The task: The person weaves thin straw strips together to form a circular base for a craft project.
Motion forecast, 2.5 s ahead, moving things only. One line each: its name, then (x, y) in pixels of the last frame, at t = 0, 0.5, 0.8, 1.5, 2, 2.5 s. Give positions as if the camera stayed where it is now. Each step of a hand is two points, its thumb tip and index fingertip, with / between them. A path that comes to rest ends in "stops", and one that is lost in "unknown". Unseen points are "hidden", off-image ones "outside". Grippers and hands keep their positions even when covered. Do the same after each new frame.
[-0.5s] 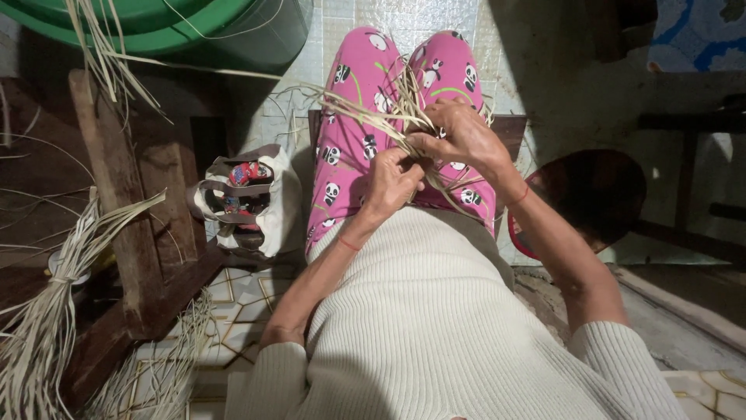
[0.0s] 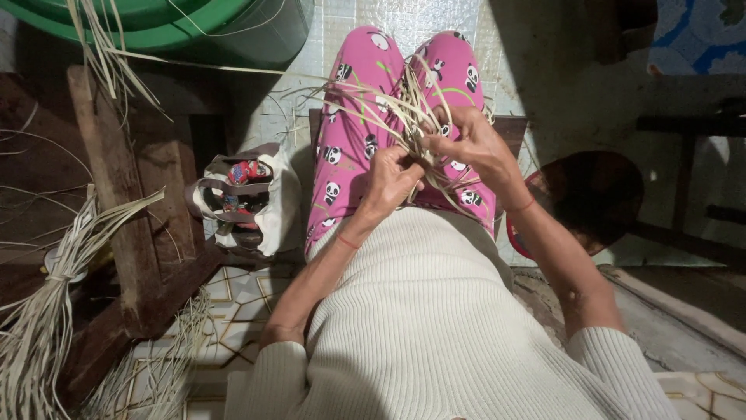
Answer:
right hand: (422, 147)/(427, 142) (424, 155)/(426, 147) (422, 141)/(425, 134) (418, 135)/(422, 127) (421, 134)/(425, 128) (422, 123)/(426, 121)

